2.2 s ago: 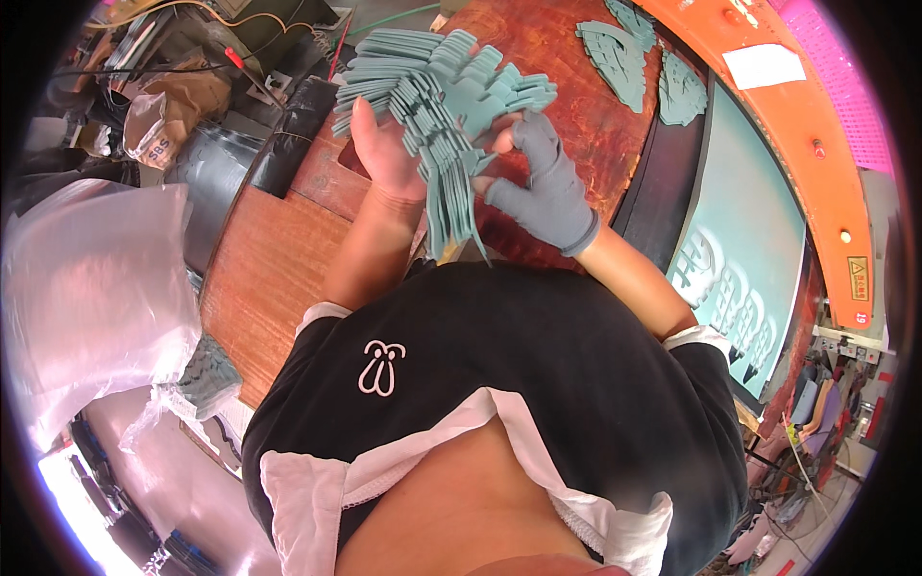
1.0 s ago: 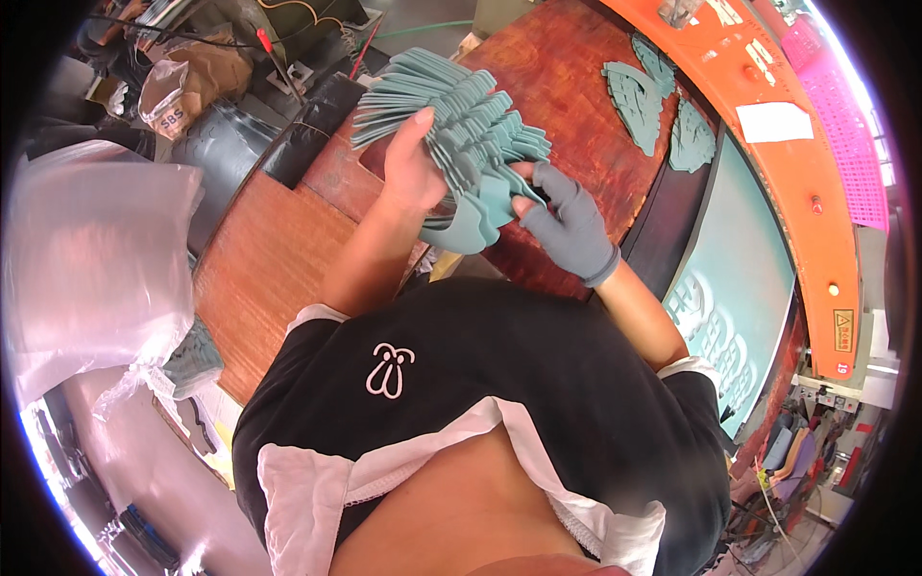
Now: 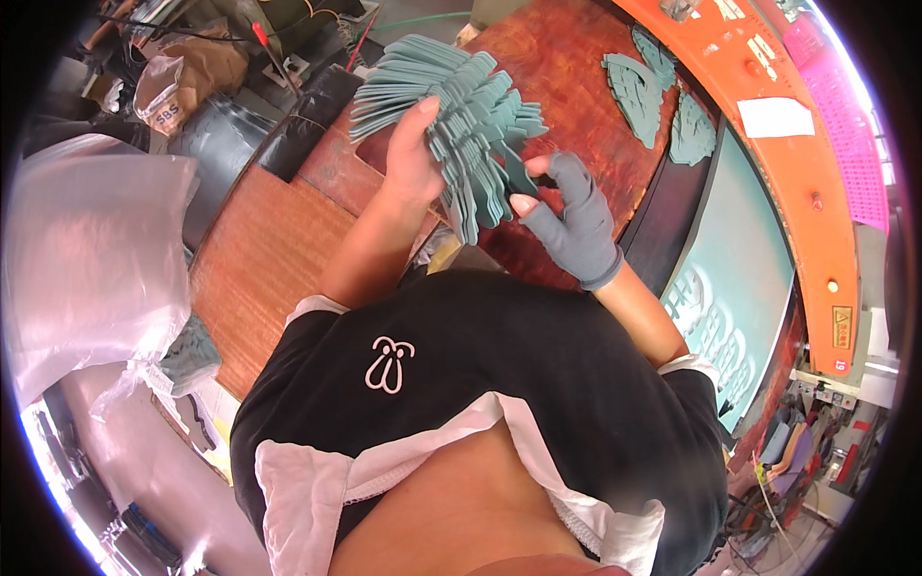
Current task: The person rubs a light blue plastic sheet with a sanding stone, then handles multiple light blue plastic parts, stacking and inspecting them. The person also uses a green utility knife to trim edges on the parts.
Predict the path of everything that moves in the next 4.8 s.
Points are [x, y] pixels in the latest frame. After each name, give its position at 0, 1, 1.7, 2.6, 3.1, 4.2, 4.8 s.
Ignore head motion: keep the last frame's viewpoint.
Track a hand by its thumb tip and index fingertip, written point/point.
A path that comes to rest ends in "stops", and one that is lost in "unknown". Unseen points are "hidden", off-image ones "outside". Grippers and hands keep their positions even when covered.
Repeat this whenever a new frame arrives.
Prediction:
stack of light blue cut parts: [461, 127] [470, 124] [463, 108] [452, 102] [451, 101] [459, 151] [280, 281]
left hand: [430, 90]/[483, 69] [428, 89]/[457, 115] [402, 86]/[436, 102] [377, 81]/[427, 90] [385, 78]/[462, 58] [426, 140]/[484, 105] [247, 283]/[283, 246]
right hand: [515, 201]/[531, 174] [569, 152]/[573, 146] [569, 143]/[567, 131] [537, 153]/[520, 145] [539, 153]/[511, 149] [480, 228]/[491, 164] [420, 266]/[416, 248]

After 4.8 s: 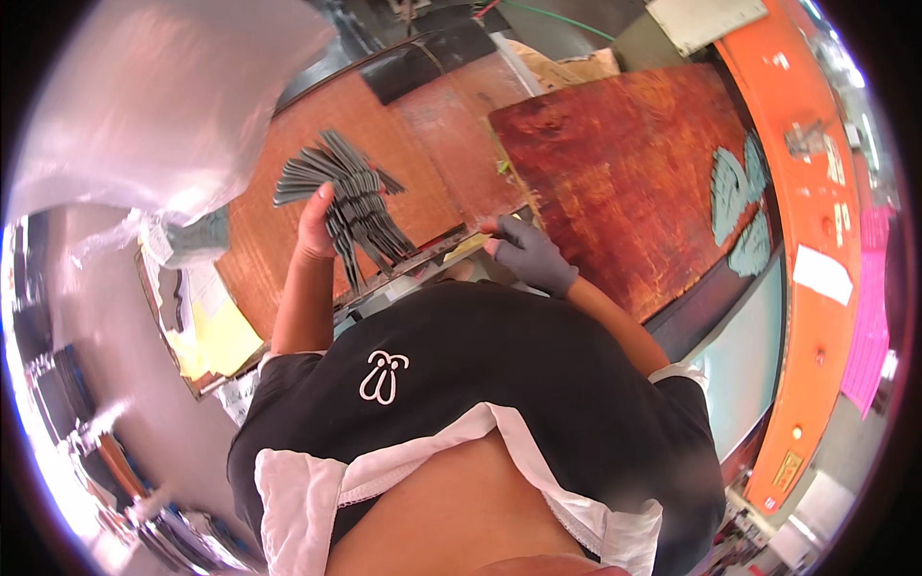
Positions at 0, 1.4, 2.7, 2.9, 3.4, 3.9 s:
stack of light blue cut parts: [350, 199] [445, 277] [589, 433] [578, 430] [587, 418] [607, 378]
green air blow gun: hidden [560, 381] [464, 464] [464, 467] [451, 451] [464, 471]
left hand: [318, 185]/[367, 165] [431, 260]/[480, 257] [599, 437]/[597, 443] [558, 440]/[577, 444] [607, 411]/[607, 431] [659, 354]/[638, 404]
right hand: [489, 247]/[488, 228] [532, 391]/[528, 372] [459, 459]/[464, 463] [456, 459]/[462, 464] [439, 441]/[451, 448] [449, 449]/[456, 451]

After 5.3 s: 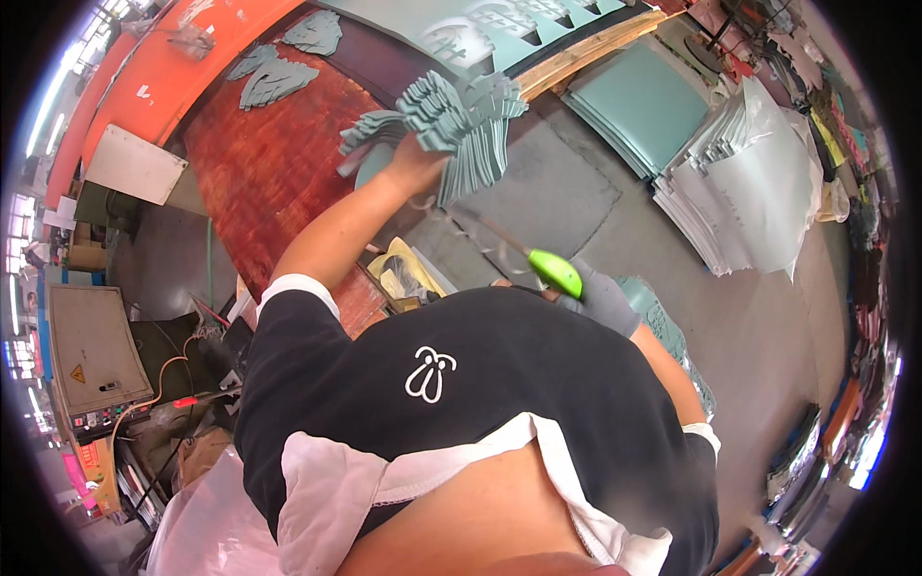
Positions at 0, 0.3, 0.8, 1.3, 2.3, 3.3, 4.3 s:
stack of light blue cut parts: [447, 127] [439, 129] [438, 128] [433, 121] [418, 136] [412, 147] [374, 128]
green air blow gun: [555, 272] [580, 240] [588, 248] [577, 271] [597, 250] [594, 267] [570, 197]
left hand: [462, 156]/[471, 131] [459, 158]/[466, 134] [466, 149]/[468, 125] [380, 88]/[435, 70] [334, 97]/[393, 85] [390, 108]/[431, 130] [335, 106]/[351, 92]
right hand: [558, 276]/[578, 260] [561, 275]/[579, 259] [575, 267]/[591, 253] [572, 279]/[584, 259] [576, 270]/[585, 247] [579, 293]/[589, 271] [555, 212]/[551, 213]

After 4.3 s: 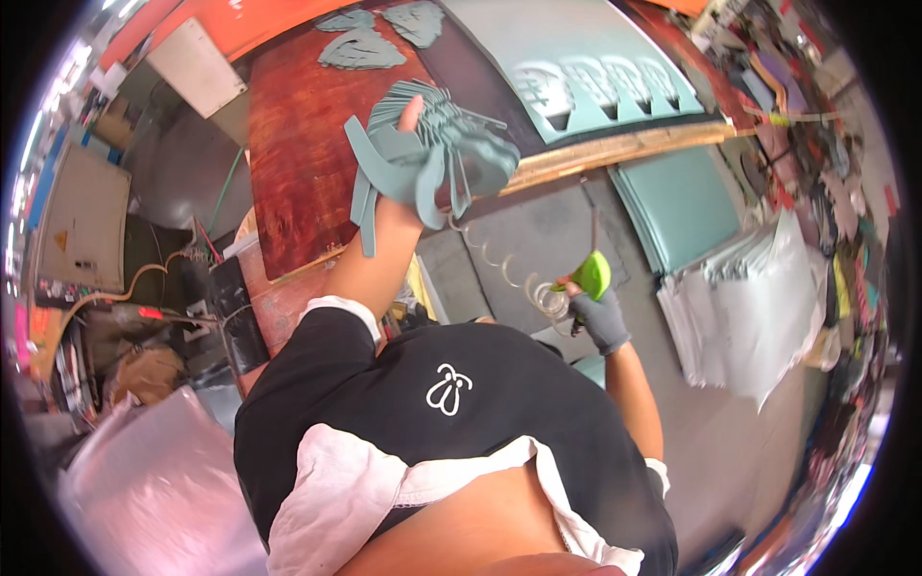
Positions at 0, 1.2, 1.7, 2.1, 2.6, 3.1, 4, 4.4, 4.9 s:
stack of light blue cut parts: [444, 141] [221, 315] [204, 322] [252, 236] [275, 231] [322, 191] [386, 171] [332, 207] [273, 286]
green air blow gun: [592, 274] hidden [336, 280] stops
left hand: [418, 105]/[438, 98] [177, 319]/[187, 289] [163, 331]/[171, 305] [206, 230]/[225, 208] [238, 215]/[247, 200] [294, 177]/[295, 163] [331, 167]/[325, 145] [272, 213]/[280, 168] [238, 289]/[255, 241]
right hand: [572, 281]/[567, 280] [321, 273]/[319, 260] [312, 314]/[315, 320] [325, 284]/[320, 276] [382, 260]/[376, 244] [411, 243]/[409, 203] [486, 148]/[468, 153] [420, 185]/[399, 184] [381, 204]/[363, 176]

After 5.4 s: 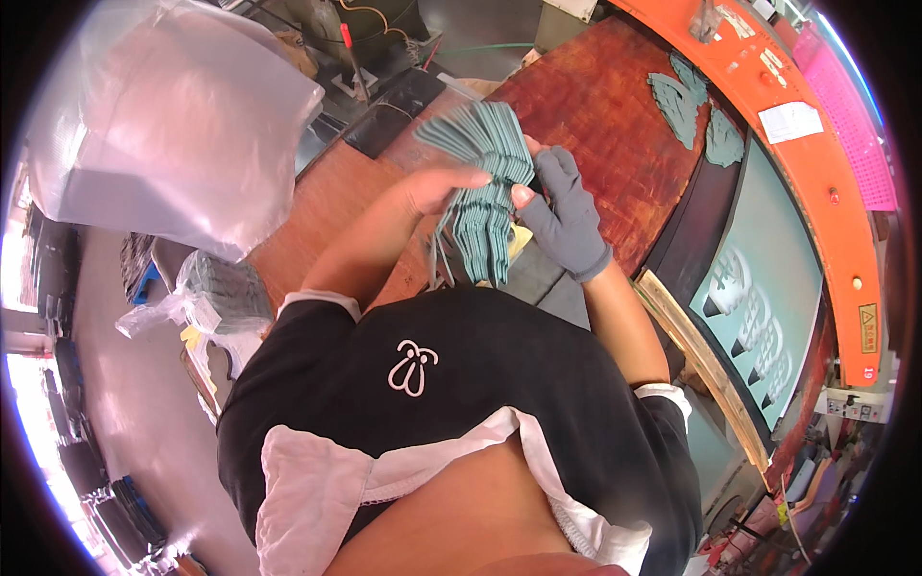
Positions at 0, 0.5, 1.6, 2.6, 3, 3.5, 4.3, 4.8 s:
stack of light blue cut parts: [487, 176] [474, 132] [406, 170] [380, 188] [354, 108] [364, 90] [404, 104] [407, 118]
left hand: [486, 173]/[527, 152] [516, 142]/[520, 127] [400, 180]/[410, 175] [356, 177]/[391, 149] [324, 156]/[329, 103] [345, 165]/[332, 159] [367, 175]/[354, 172] [332, 176]/[332, 179]
right hand: [513, 190]/[525, 142] [483, 192]/[515, 128] [415, 184]/[425, 162] [368, 158]/[364, 142] [340, 106]/[338, 65] [383, 59]/[371, 27] [507, 83]/[450, 13] [491, 89]/[470, 39]

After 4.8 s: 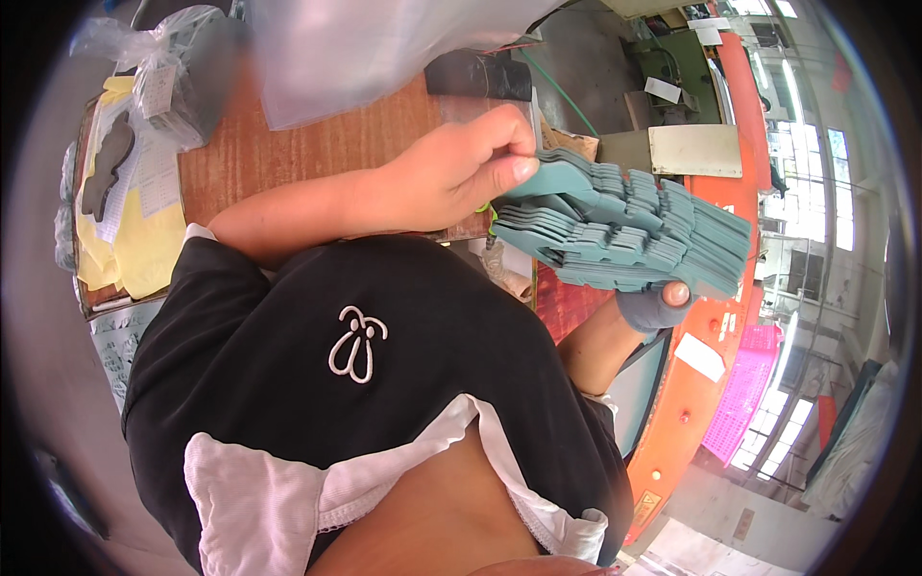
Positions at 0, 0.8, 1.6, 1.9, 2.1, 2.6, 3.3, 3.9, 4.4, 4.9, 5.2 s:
stack of light blue cut parts: [627, 228] [613, 228] [587, 213] [586, 212] [584, 217] [599, 207] [611, 214] [606, 216] [409, 174] [326, 162] [314, 160]
left hand: [528, 172]/[514, 164] [508, 209]/[525, 192] [502, 185]/[523, 177] [486, 190]/[513, 181] [469, 210]/[525, 208] [508, 185]/[542, 204] [525, 221]/[548, 210] [521, 225]/[560, 123] [389, 170]/[390, 170] [303, 161]/[300, 164] [295, 159]/[306, 165]
right hand: [679, 290]/[682, 217] [662, 281]/[668, 223] [649, 245]/[642, 195] [642, 252]/[641, 197] [640, 247]/[636, 197] [658, 248]/[648, 189] [675, 276]/[657, 217] [647, 255]/[642, 211] [427, 134]/[417, 134] [336, 143]/[348, 141] [381, 159]/[382, 176]

